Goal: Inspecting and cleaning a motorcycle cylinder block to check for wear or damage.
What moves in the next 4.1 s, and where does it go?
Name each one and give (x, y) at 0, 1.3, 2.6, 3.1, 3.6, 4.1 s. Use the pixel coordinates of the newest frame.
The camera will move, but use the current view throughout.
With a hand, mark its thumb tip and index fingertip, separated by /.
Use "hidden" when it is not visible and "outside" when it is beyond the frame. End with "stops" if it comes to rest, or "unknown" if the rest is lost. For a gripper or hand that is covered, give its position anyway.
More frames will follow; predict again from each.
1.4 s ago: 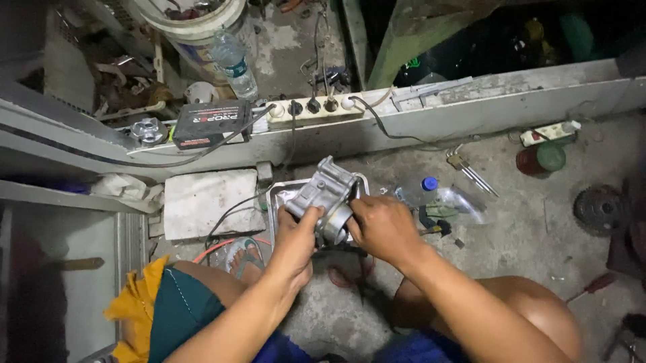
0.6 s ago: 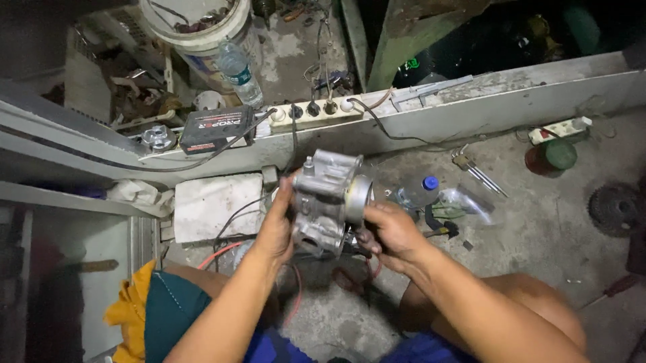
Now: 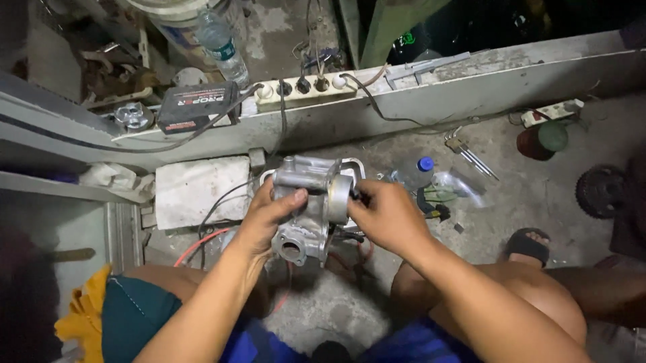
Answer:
silver motorcycle cylinder block: (311, 207) (311, 212) (329, 229) (326, 221) (329, 219) (331, 217)
left hand: (310, 197)/(304, 172) (316, 230)/(318, 147) (326, 254)/(336, 169) (321, 253)/(329, 161) (328, 241)/(333, 152) (335, 233)/(336, 154)
right hand: (348, 200)/(353, 208) (369, 213)/(363, 197) (377, 238)/(379, 231) (330, 247)/(326, 231) (339, 244)/(344, 285) (340, 243)/(335, 243)

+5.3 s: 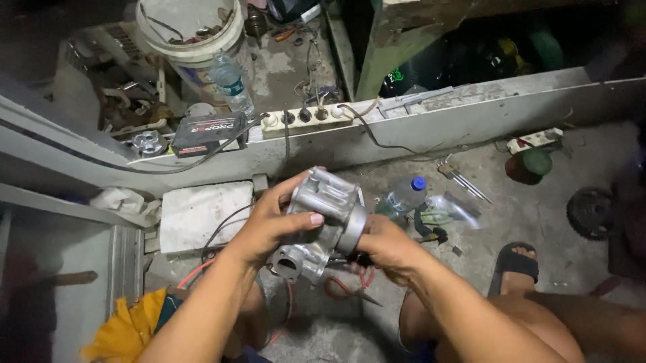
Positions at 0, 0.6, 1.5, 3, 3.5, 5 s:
silver motorcycle cylinder block: (321, 222) (315, 215) (347, 220) (338, 226) (340, 226) (344, 233)
small dark piece of sandpaper: hidden (429, 190) (429, 179) (392, 201) (390, 204) (389, 198)
left hand: (324, 223)/(322, 173) (273, 190)/(300, 178) (315, 195)/(352, 195) (326, 196)/(348, 207) (334, 199)/(354, 216) (333, 206)/(355, 223)
right hand: (332, 236)/(333, 240) (419, 182)/(423, 186) (419, 173)/(426, 177) (381, 207)/(376, 206) (367, 193)/(375, 209) (369, 200)/(386, 209)

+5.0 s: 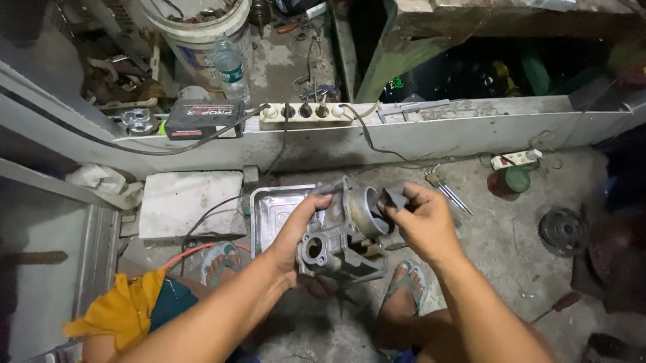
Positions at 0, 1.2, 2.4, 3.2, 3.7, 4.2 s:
silver motorcycle cylinder block: (341, 232) (338, 232) (335, 199) (376, 243) (391, 250) (342, 197)
small dark piece of sandpaper: (390, 202) (386, 212) (387, 209) (420, 195) (406, 197) (421, 175)
left hand: (333, 204)/(351, 223) (333, 204)/(347, 224) (346, 220)/(300, 171) (345, 175)/(377, 216) (360, 216)/(393, 235) (329, 183)/(353, 190)
right hand: (369, 202)/(386, 211) (379, 223)/(375, 212) (381, 194)/(374, 196) (401, 192)/(397, 198) (392, 199)/(385, 196) (413, 173)/(407, 160)

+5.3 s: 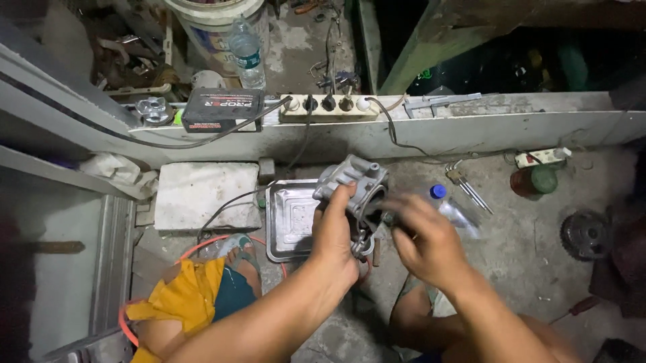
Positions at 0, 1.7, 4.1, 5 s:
left hand: (365, 184)/(350, 199) (364, 180)/(332, 189) (347, 188)/(350, 190) (348, 185)/(346, 189)
right hand: (389, 220)/(375, 204) (372, 257)/(351, 218) (357, 276)/(349, 218) (370, 272)/(352, 215)

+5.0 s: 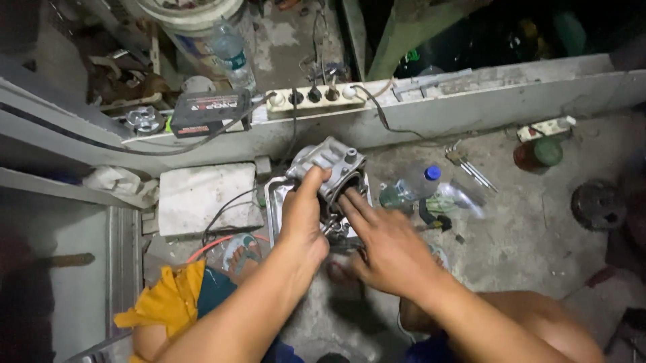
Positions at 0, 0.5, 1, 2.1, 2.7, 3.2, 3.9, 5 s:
silver motorcycle cylinder block: (328, 179) (328, 176) (324, 174) (340, 143) (379, 136) (332, 116) (341, 127) (334, 153)
small dark piece of sandpaper: hidden (338, 198) (342, 191) hidden hidden hidden (342, 180) (332, 189)
left hand: (331, 171)/(332, 175) (326, 167)/(328, 171) (316, 169)/(323, 171) (347, 162)/(330, 140) (319, 118)/(361, 125) (283, 114)/(332, 107) (293, 129)/(329, 114) (292, 135)/(325, 144)
right hand: (363, 256)/(341, 201) (355, 260)/(334, 194) (363, 254)/(338, 196) (417, 128)/(394, 163) (355, 183)/(381, 191) (350, 209)/(351, 170) (359, 237)/(349, 183) (355, 243)/(336, 192)

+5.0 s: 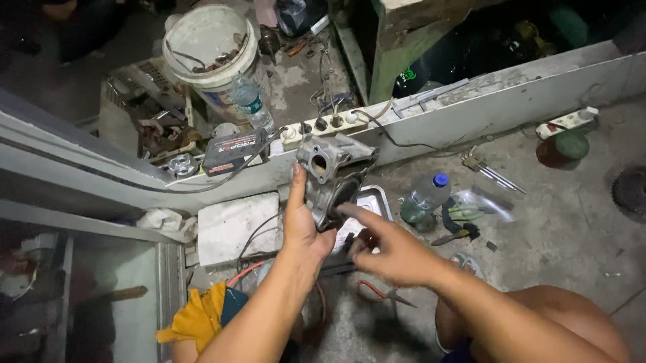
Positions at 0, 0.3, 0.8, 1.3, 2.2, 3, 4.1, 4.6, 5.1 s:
silver motorcycle cylinder block: (334, 176) (333, 182) (332, 181) (331, 179) (328, 197) (334, 200) (343, 198) (348, 204) (373, 224)
small dark piece of sandpaper: (338, 209) (335, 214) (337, 214) (336, 218) (335, 225) (344, 223) hidden (406, 183) (401, 174)
left hand: (295, 166)/(327, 170) (298, 167)/(323, 170) (298, 170)/(323, 172) (307, 173)/(330, 185) (316, 188)/(327, 194) (323, 192)/(335, 201) (330, 193)/(351, 208) (311, 195)/(339, 203) (331, 220)/(386, 227)
right hand: (365, 255)/(342, 211) (351, 275)/(337, 211) (366, 265)/(345, 213) (371, 256)/(343, 209) (355, 278)/(335, 227) (356, 265)/(337, 229) (359, 252)/(346, 217) (406, 193)/(404, 184) (417, 181)/(406, 171)

